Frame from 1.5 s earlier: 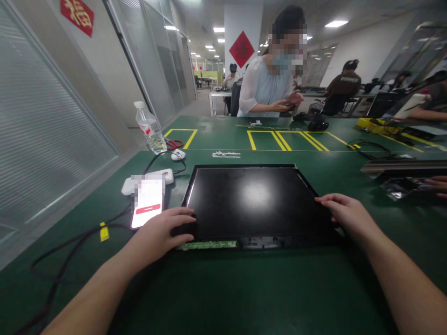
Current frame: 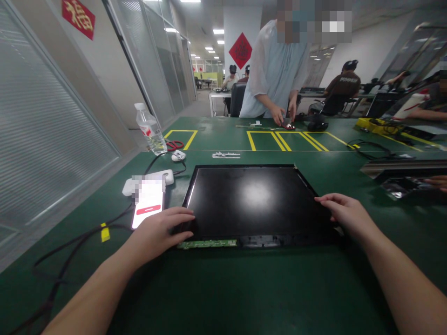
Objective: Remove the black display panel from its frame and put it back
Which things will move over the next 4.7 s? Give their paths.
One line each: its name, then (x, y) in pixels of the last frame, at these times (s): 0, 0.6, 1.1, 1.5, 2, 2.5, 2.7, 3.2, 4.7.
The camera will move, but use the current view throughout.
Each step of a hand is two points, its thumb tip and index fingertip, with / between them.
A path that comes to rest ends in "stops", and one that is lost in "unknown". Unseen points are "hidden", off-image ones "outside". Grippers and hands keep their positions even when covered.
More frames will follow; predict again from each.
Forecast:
black display panel: (251, 199) (251, 199) (251, 199) (252, 196) (250, 194) (250, 193) (250, 195) (250, 195) (248, 189)
left hand: (193, 231)/(196, 220) (183, 217)/(184, 210) (184, 218)/(186, 211) (182, 212)/(188, 204) (184, 211)/(181, 197) (182, 209)/(184, 196) (182, 210)/(177, 195) (188, 208)/(187, 197) (195, 216)/(193, 192)
right hand: (319, 202)/(319, 203) (322, 204)/(323, 202) (319, 207)/(319, 203) (321, 207)/(319, 204) (316, 205)/(320, 204) (317, 205)/(320, 205) (317, 205)/(319, 205) (317, 205)/(319, 205) (316, 201)/(319, 191)

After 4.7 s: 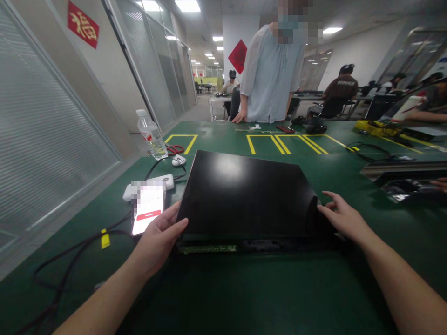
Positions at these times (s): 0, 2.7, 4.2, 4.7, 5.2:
black display panel: (248, 194) hidden hidden hidden (263, 198)
left hand: (195, 222)/(194, 198) (207, 254)/(216, 245) (205, 244)/(214, 231) (186, 207)/(191, 202) (173, 216)/(184, 193)

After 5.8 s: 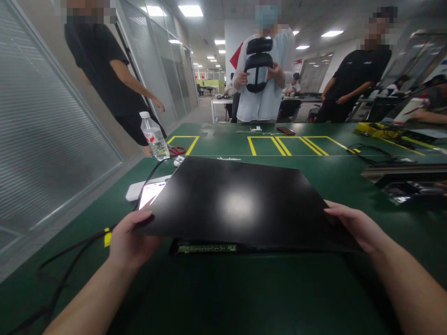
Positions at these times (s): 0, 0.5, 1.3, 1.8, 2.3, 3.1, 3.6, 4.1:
left hand: (157, 212)/(165, 182) (164, 213)/(174, 184) (178, 218)/(183, 188) (180, 217)/(182, 191) (186, 216)/(185, 195) (191, 214)/(191, 195) stops
right hand: (321, 210)/(304, 199) (319, 208)/(311, 202) (322, 204)/(324, 193) (320, 204)/(323, 196) (319, 204)/(323, 198) (319, 204)/(320, 203) (319, 206)/(318, 205) (319, 208)/(317, 207)

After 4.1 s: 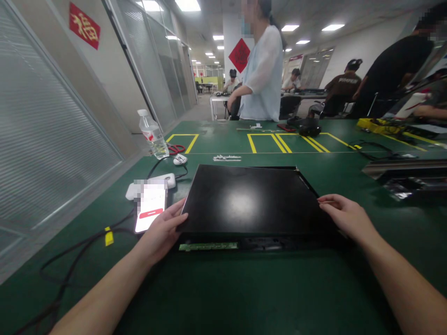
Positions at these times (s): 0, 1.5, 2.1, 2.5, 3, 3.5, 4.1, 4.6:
left hand: (193, 215)/(193, 195) (196, 213)/(194, 201) (196, 219)/(194, 209) stops

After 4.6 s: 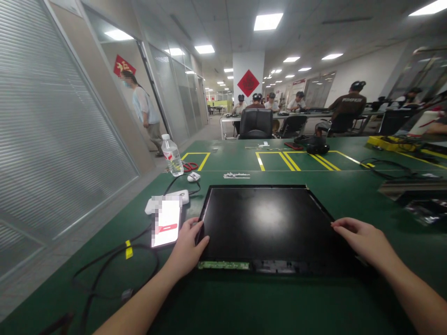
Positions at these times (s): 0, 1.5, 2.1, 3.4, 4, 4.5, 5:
left hand: (206, 235)/(205, 223) (198, 237)/(203, 226) (199, 235)/(203, 227) (198, 229)/(197, 215) (206, 232)/(197, 215) (209, 227)/(205, 219) (206, 228)/(207, 224)

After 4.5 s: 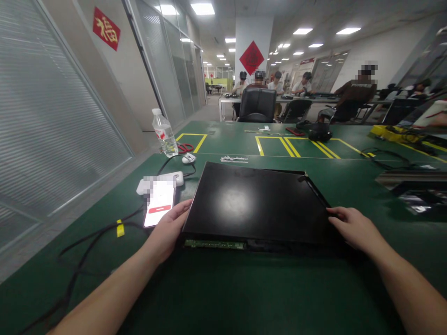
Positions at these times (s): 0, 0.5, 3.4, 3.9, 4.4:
black display panel: (256, 202) (257, 203) (359, 182) (401, 190) (390, 191)
left hand: (204, 209)/(200, 202) (199, 211)/(201, 207) (205, 227)/(210, 213) (208, 234)/(215, 224) (208, 237)/(218, 230)
right hand: (329, 215)/(324, 213) (333, 217)/(324, 212) (429, 212)/(436, 204) (429, 211)/outside (402, 211)/(417, 209)

